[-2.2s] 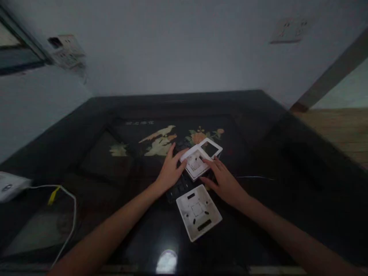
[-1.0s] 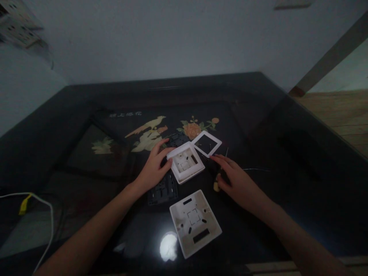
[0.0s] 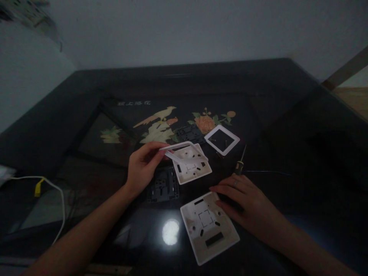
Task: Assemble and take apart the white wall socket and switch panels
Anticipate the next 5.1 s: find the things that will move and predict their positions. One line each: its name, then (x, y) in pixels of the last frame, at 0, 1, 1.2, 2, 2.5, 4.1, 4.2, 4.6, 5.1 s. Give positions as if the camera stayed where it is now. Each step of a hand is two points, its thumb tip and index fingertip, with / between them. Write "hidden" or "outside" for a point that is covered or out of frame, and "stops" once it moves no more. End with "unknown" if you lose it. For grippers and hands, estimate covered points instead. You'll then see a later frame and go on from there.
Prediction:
white square cover frame: (184, 152) (153, 135) (156, 139) (161, 142) stops
white square mounting box: (209, 226) (220, 210) (220, 211) (219, 211) (218, 211) (222, 112) (221, 114) (220, 120) (220, 121)
white square mounting box: (191, 165) (191, 165) (191, 165) (191, 164) (192, 163) (198, 173) (198, 174) (199, 179) (199, 179)
left hand: (166, 149)/(169, 147) (139, 128)/(141, 127) (143, 132)/(144, 130) (173, 159)/(177, 150) (186, 183)/(184, 151) (183, 190)/(196, 166) (183, 189)/(196, 166) (186, 194)/(197, 163) (186, 197)/(190, 159)
right hand: (217, 197)/(209, 191) (228, 181)/(220, 177) (227, 182)/(220, 177) (223, 184)/(230, 190) (224, 184)/(228, 191) (233, 107)/(238, 103) unknown

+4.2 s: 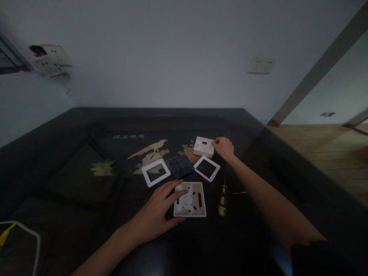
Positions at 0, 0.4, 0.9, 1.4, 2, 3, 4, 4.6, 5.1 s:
white square mounting box: (190, 199) (191, 204) (191, 204) (190, 205) (192, 214) (192, 216) (196, 221) (191, 201) (191, 201)
dark socket module with white face: (159, 214) (159, 214) (159, 214) (159, 214) (159, 214) (159, 206) (168, 206) (180, 228) (180, 259)
left hand: (177, 218)/(188, 192) (180, 222)/(189, 189) (180, 225)/(183, 185) (172, 204)/(178, 187) (177, 217)/(180, 194) (159, 220)/(167, 190) (156, 189)/(176, 183) (170, 199)/(188, 203) (173, 215)/(197, 221)

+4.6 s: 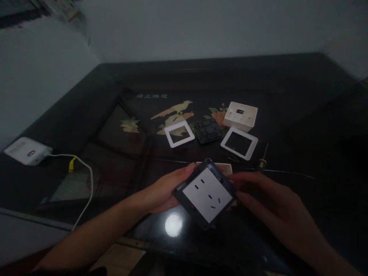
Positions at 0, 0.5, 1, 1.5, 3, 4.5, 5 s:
white square mounting box: (221, 169) (221, 169) (221, 169) (219, 187) (214, 187) stops
dark socket module with white face: (205, 194) (205, 222) (228, 179) (221, 183) (215, 182) stops
left hand: (196, 163)/(215, 171) (200, 181)/(226, 191) (213, 213)/(209, 147) (209, 212)/(212, 156) (202, 202)/(211, 162) (201, 167)/(206, 163) (201, 168)/(207, 164)
right hand: (240, 191)/(228, 184) (223, 225)/(234, 230) (241, 184)/(249, 197) (251, 181)/(249, 193) (227, 203)/(220, 171) (231, 201)/(222, 164) (230, 201)/(222, 165)

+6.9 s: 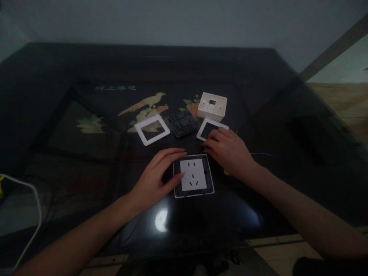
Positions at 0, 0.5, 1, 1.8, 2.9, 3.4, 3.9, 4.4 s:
small metal screw: (210, 152) (212, 157) (215, 163) (209, 160) (206, 165) (206, 167) stops
left hand: (182, 172)/(187, 156) (195, 204)/(189, 153) (188, 198)/(184, 154) stops
right hand: (206, 147)/(204, 147) (208, 145)/(205, 147) (215, 159)/(211, 154) (214, 162)/(210, 161) (211, 169)/(208, 169) (210, 169)/(207, 168) (211, 169)/(209, 168) (209, 171)/(206, 172)

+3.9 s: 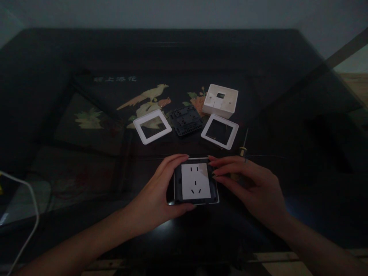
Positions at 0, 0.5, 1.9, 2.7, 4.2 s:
right hand: (217, 176)/(214, 176) (214, 177)/(211, 179) (213, 177)/(209, 182) (215, 176)/(209, 178) (211, 175)/(211, 174)

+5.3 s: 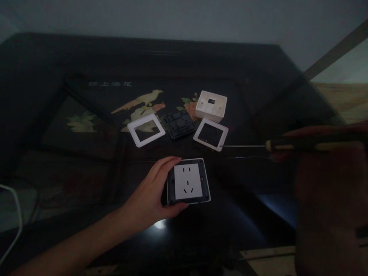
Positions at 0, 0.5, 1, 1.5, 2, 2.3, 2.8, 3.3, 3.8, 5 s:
yellow and black screwdriver: hidden (269, 163) (269, 164) (255, 165) (236, 167) (241, 167) (242, 172) (242, 174) (243, 169) hidden

